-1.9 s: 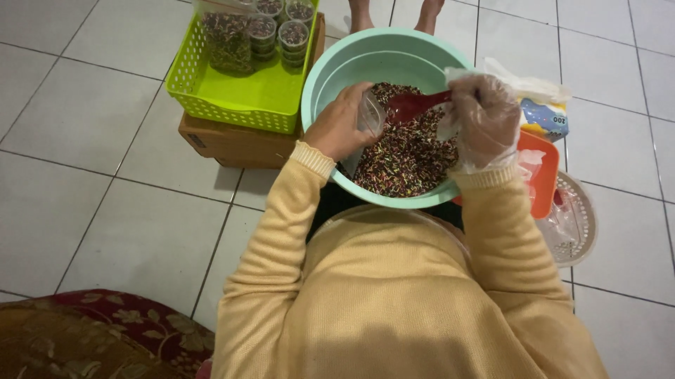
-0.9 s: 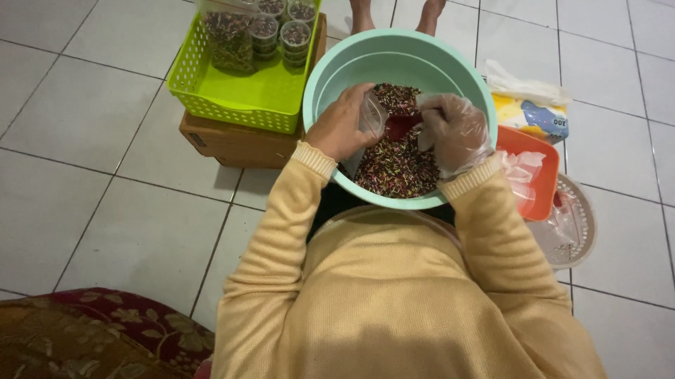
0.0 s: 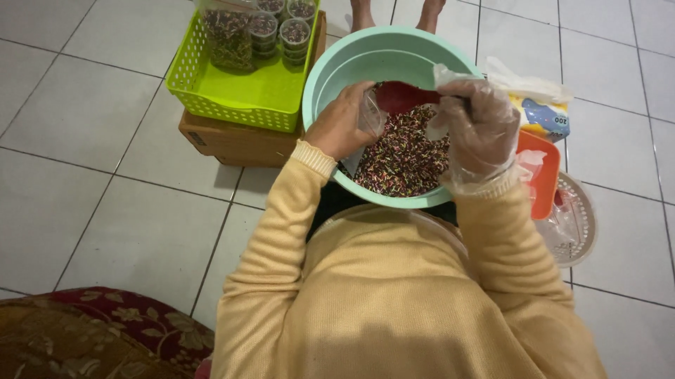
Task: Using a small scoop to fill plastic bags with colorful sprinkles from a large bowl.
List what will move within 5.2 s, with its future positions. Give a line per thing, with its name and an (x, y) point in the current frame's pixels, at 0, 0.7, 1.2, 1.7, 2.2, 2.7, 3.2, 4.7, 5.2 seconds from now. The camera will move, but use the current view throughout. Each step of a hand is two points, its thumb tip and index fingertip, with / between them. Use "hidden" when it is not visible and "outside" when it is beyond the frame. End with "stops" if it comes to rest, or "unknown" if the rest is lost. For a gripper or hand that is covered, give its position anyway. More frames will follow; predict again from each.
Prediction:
dark red plastic scoop: (407, 97) (407, 130) (416, 107) (415, 107) (406, 127) (416, 106) (418, 96) (406, 140) (406, 140)
clear plastic zip bag: (365, 124) (366, 125) (366, 125) (367, 125) (367, 126) (366, 125) (361, 120) (400, 107) (390, 79)
left hand: (378, 137)/(372, 83) (376, 135)/(371, 82) (383, 137)/(372, 83) (379, 136)/(372, 83) (378, 137)/(371, 83) (379, 136)/(372, 85) (380, 127)/(369, 78) (375, 100)/(389, 84) (350, 68)/(356, 67)
right hand: (450, 94)/(441, 94) (423, 113)/(418, 112) (465, 84)/(456, 95) (451, 90)/(439, 91) (425, 109)/(417, 107) (455, 85)/(450, 84) (462, 86)/(451, 87) (420, 58)/(423, 69) (428, 54)/(426, 57)

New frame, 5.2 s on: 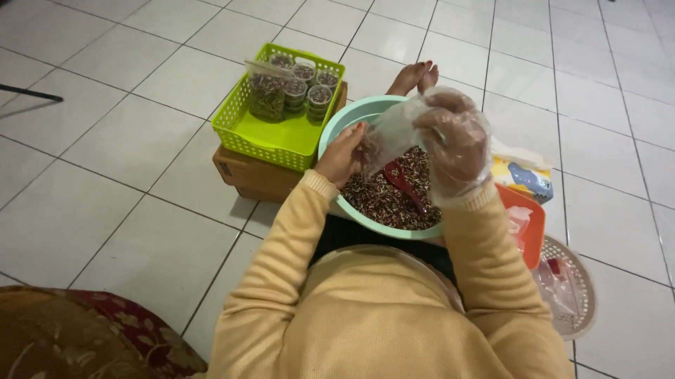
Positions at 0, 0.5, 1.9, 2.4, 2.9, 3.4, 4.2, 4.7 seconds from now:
dark red plastic scoop: (402, 182) (402, 182) (402, 182) (402, 182) (402, 181) (403, 183) (406, 174) (404, 168)
clear plastic zip bag: (390, 135) (398, 147) (384, 130) (385, 140) (374, 134) stops
left hand: (360, 124)/(366, 125) (364, 138)/(367, 128) (397, 175)/(365, 115) (390, 164)/(381, 138) (383, 154)/(377, 135) (379, 146)/(372, 129) (378, 148)/(371, 132) (377, 149)/(370, 135)
right hand: (418, 117)/(416, 119) (432, 135)/(433, 134) (410, 115)/(392, 106) (406, 121)/(396, 118) (413, 192)/(418, 184) (413, 207)/(415, 195) (429, 191)/(421, 179) (415, 196)/(408, 179)

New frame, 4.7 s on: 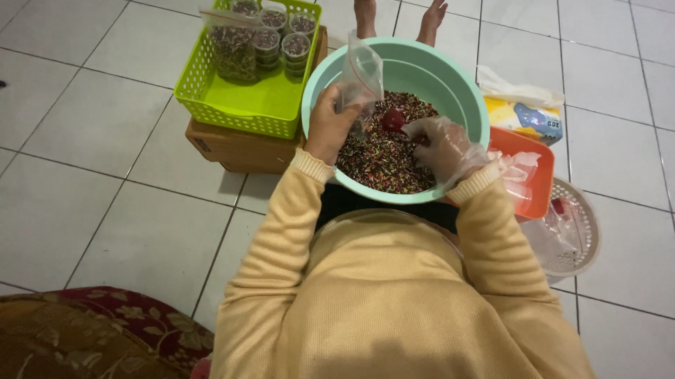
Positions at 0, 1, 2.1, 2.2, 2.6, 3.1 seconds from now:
dark red plastic scoop: (399, 123) (403, 114) (429, 76) (412, 84) (439, 122) (429, 127)
clear plastic zip bag: (360, 84) (367, 104) (368, 119) stops
left hand: (366, 105)/(357, 89) (374, 106)/(366, 105) (379, 125)/(371, 94) stops
right hand: (413, 153)/(404, 135) (412, 106)/(421, 114) (480, 66)/(467, 69) (454, 72)/(445, 80) (453, 114)/(452, 115) (435, 119)/(434, 117)

